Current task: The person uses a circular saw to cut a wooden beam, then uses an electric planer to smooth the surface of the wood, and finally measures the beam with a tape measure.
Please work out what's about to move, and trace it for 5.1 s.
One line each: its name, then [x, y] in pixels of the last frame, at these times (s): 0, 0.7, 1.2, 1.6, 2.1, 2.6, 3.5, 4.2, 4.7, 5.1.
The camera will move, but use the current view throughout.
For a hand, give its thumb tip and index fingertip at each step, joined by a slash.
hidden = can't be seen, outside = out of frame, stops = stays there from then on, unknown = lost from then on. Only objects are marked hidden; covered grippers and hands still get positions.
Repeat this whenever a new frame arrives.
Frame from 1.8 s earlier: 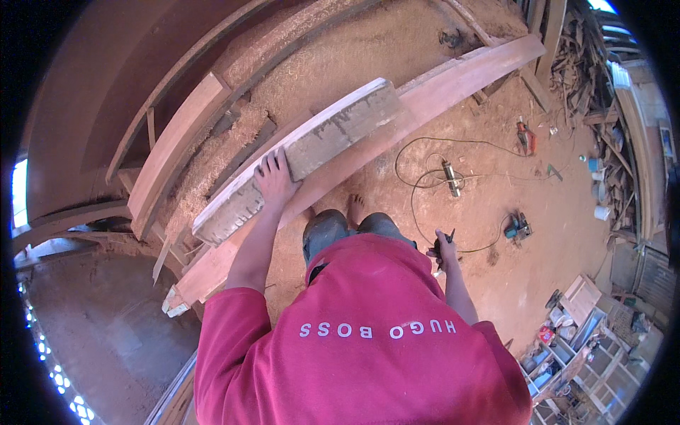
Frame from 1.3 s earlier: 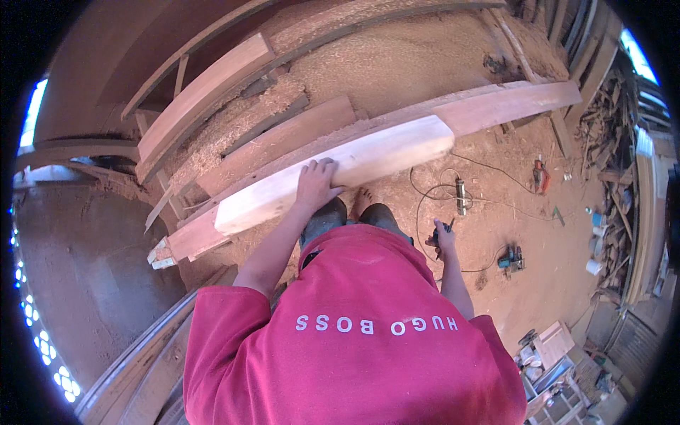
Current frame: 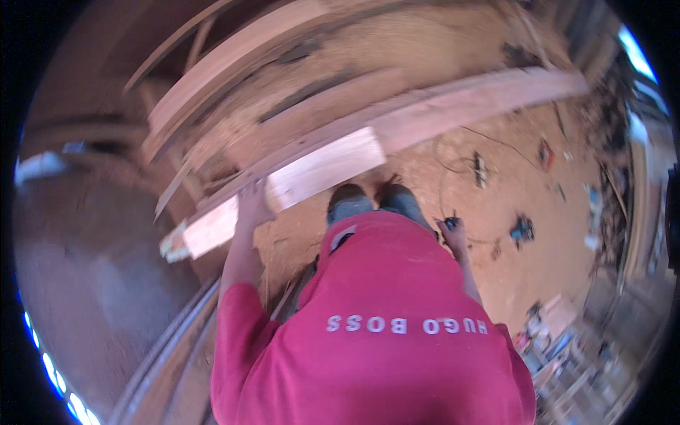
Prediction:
short pale wooden beam: [285, 187] [305, 206] stops
teal circular saw: [522, 229] [522, 229] [522, 229] [522, 229] [522, 229] [522, 229] [522, 242] [567, 206] [568, 144] [544, 173]
black tape measure: [449, 223] [501, 168] [558, 149] [559, 73] [563, 76] [567, 80] stops
black marker pen: [454, 218] [518, 175] [547, 139] [545, 83] [555, 75] [546, 106] [515, 184] hidden hidden hidden
left hand: [274, 214]/[265, 174] [490, 151]/[490, 162] [542, 135]/[539, 143] [554, 77]/[549, 70] [555, 78]/[555, 66] [551, 76]/[556, 62] [517, 175]/[510, 176] [465, 216]/[459, 216] [470, 245]/[463, 247] [503, 251]/[491, 249]
right hand: [440, 220]/[447, 225] [515, 184]/[514, 176] [546, 148]/[551, 146] [546, 181]/[546, 185] [507, 204]/[503, 210] [533, 205]/[531, 208] [521, 230]/[523, 233] [573, 211]/[574, 207] [583, 162]/[581, 154] [563, 182]/[554, 168]

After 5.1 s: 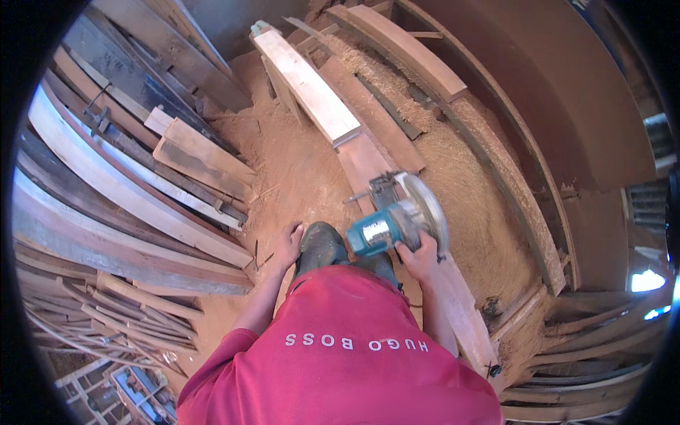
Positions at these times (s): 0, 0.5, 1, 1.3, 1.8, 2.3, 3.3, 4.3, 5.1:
teal circular saw: [399, 219] [363, 113] [365, 114] [366, 115] [366, 114] [367, 113] [362, 106] [356, 96] [352, 88]
left hand: [305, 213]/[302, 210] [352, 151]/[337, 118] [351, 150]/[340, 117] [351, 149]/[341, 118] [350, 146]/[341, 116] [350, 148]/[340, 116] [343, 137]/[334, 107] [335, 128]/[326, 97] [331, 119]/[323, 90]
right hand: [403, 225]/[411, 214] [363, 129]/[366, 123] [363, 132]/[368, 126] [363, 130]/[368, 124] [361, 131]/[367, 123] [358, 129]/[366, 121] [352, 120]/[358, 112] [342, 104]/[347, 100] [338, 97]/[343, 94]

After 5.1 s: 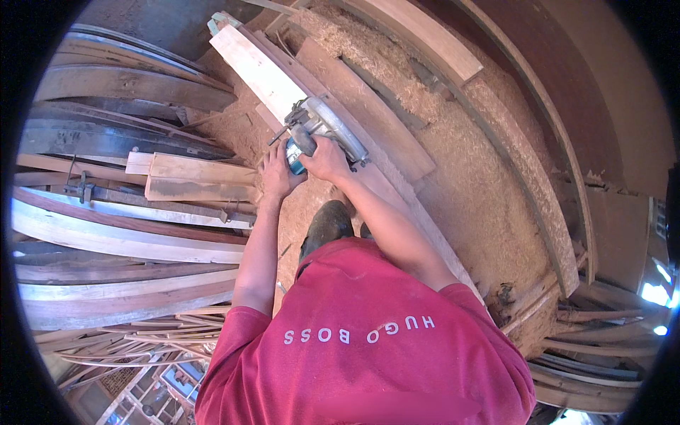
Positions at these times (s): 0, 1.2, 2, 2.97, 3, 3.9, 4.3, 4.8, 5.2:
teal circular saw: [321, 134] [322, 128] [319, 123] [313, 109] [313, 109] [302, 101] [299, 95] [296, 89] [293, 86]
left hand: [304, 173]/[286, 138] [301, 164]/[283, 129] [296, 157]/[278, 123] [290, 145]/[272, 112] [290, 145]/[272, 112] [281, 136]/[263, 104] [277, 130]/[260, 98] [276, 125]/[259, 93] [275, 119]/[259, 89]
right hand: [302, 154]/[311, 143] [300, 145]/[308, 132] [296, 137]/[303, 129] [288, 125]/[297, 114] [288, 125]/[296, 113] [277, 113]/[287, 103] [273, 106]/[283, 97] [270, 100]/[280, 91] [271, 92]/[280, 87]

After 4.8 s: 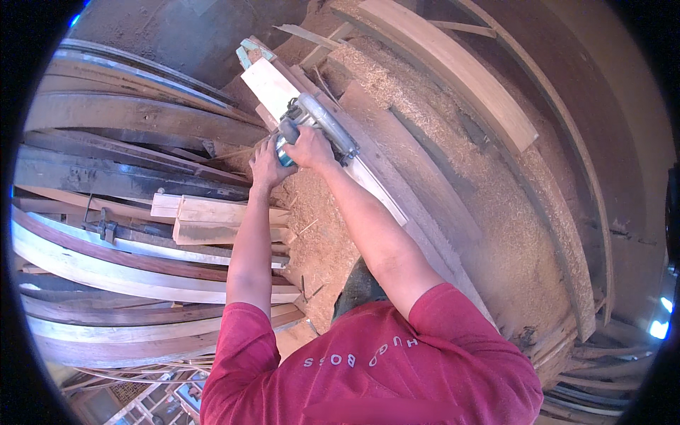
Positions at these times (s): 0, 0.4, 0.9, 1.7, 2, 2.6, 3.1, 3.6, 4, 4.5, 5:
teal circular saw: [314, 132] [312, 127] [310, 117] [307, 109] [305, 106] [298, 100] [293, 96] [288, 89] [283, 87] [279, 83] [276, 81]
left hand: [294, 170]/[275, 135] [294, 164]/[276, 129] [297, 152]/[278, 120] [295, 143]/[277, 114] [294, 139]/[275, 111] [288, 133]/[270, 105] [282, 128]/[265, 101] [278, 122]/[260, 96] [272, 119]/[257, 93] [270, 114]/[253, 90] [265, 111]/[250, 87]
right hand: [286, 146]/[297, 134] [287, 137]/[297, 129] [290, 126]/[298, 118] [292, 118]/[301, 111] [290, 113]/[298, 107] [283, 106]/[290, 101] [276, 101]/[284, 97] [271, 96]/[279, 92] [266, 93]/[274, 89] [262, 88]/[269, 85] [257, 85]/[266, 82]

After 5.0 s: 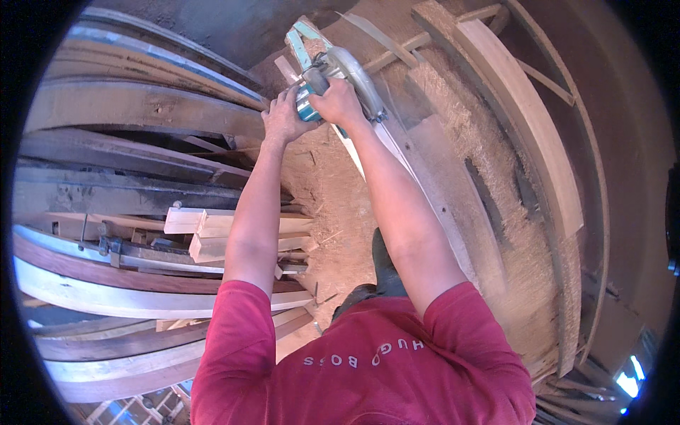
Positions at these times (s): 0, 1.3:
teal circular saw: [338, 88] [327, 80]
left hand: [315, 126]/[297, 85] [296, 112]/[283, 85]
right hand: [311, 95]/[323, 89] [293, 83]/[303, 82]

